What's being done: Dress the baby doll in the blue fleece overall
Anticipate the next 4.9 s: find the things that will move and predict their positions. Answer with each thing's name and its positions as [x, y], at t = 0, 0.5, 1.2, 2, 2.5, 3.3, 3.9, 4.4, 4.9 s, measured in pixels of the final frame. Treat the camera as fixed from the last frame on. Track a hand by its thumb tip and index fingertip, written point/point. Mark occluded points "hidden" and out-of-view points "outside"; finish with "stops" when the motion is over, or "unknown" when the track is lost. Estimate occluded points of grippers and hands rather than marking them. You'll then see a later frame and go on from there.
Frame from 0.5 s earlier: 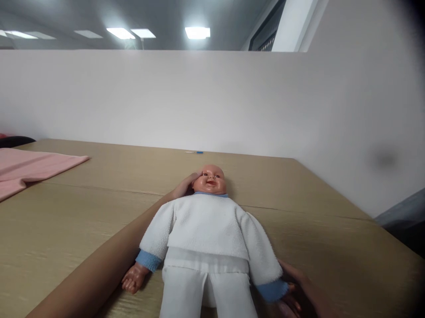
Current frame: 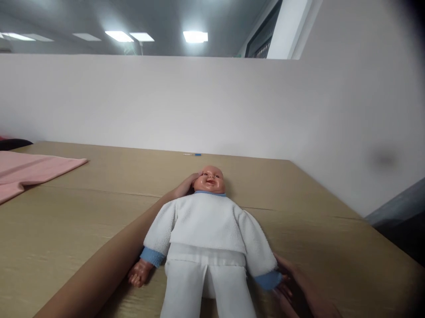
left hand: [204, 170]/[213, 178] [203, 171]/[203, 175] unknown

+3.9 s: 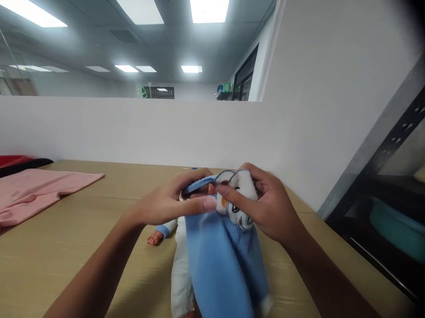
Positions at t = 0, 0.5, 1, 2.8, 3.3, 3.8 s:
blue fleece overall: [222, 247] [198, 232] [191, 239] [209, 238] [208, 233] [207, 235]
left hand: [217, 202]/[216, 196] [193, 197]/[191, 190] [200, 201]/[194, 191] [176, 223]/[166, 233] [170, 231]/[191, 216] [169, 244]/[166, 256]
right hand: [216, 192]/[233, 193] [236, 196]/[244, 196] [212, 240]/[204, 213] unknown

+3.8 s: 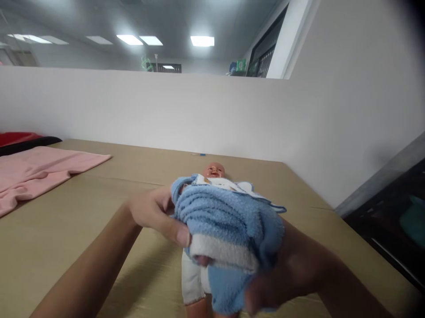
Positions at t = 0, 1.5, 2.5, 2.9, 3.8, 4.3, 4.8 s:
blue fleece overall: [229, 234] [219, 282] [215, 280] [219, 276] [235, 277] [237, 267] [234, 278]
left hand: [192, 249]/[186, 260] [193, 261]/[191, 251] [183, 271]/[187, 248] [191, 276]/[189, 262] [233, 247]/[232, 243] [230, 269]/[235, 270] [217, 288]/[226, 279]
right hand: [244, 304]/[202, 240] [215, 261]/[215, 264] [218, 283]/[212, 272] [216, 274]/[207, 239] [252, 266]/[234, 243] [256, 242]/[239, 234] [268, 297]/[246, 287]

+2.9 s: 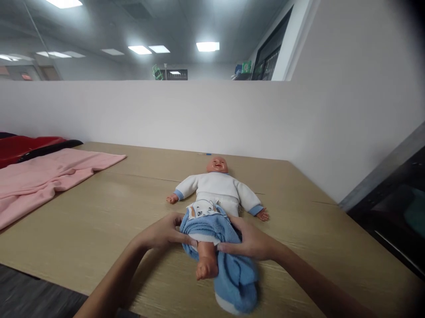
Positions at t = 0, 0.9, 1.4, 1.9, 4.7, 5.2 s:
blue fleece overall: [222, 247] [235, 245] [237, 239] [234, 246] [243, 262] [236, 246]
left hand: [199, 245]/[197, 237] [234, 222]/[234, 223] [231, 237]/[235, 242] [220, 250]/[228, 250] [241, 265]/[241, 235] [234, 249]/[238, 238]
right hand: [220, 245]/[213, 221] [249, 236]/[235, 223] [254, 220]/[240, 218] [260, 255]/[244, 254] [261, 269]/[254, 260] [256, 261]/[259, 245]

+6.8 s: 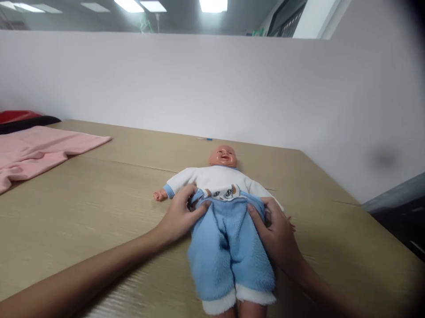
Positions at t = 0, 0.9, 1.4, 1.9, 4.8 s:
left hand: [208, 201]/[201, 203] [213, 193]/[208, 195] [198, 198]/[205, 196] [198, 205]/[201, 202] [199, 189]/[204, 191]
right hand: [250, 205]/[253, 208] [242, 197]/[243, 199] [256, 206]/[251, 207] [257, 211]/[253, 211] unknown

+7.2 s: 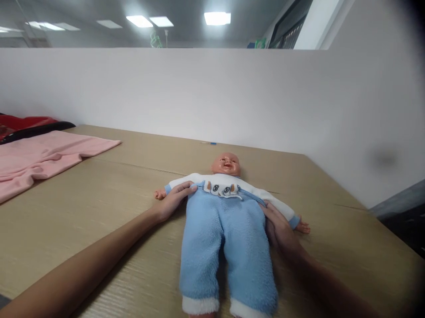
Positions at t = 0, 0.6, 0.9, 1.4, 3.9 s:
blue fleece overall: [224, 233] [225, 233] [224, 231] [222, 222] hidden
right hand: [257, 203]/[257, 207] [256, 195]/[255, 200] [250, 175]/[248, 179] unknown

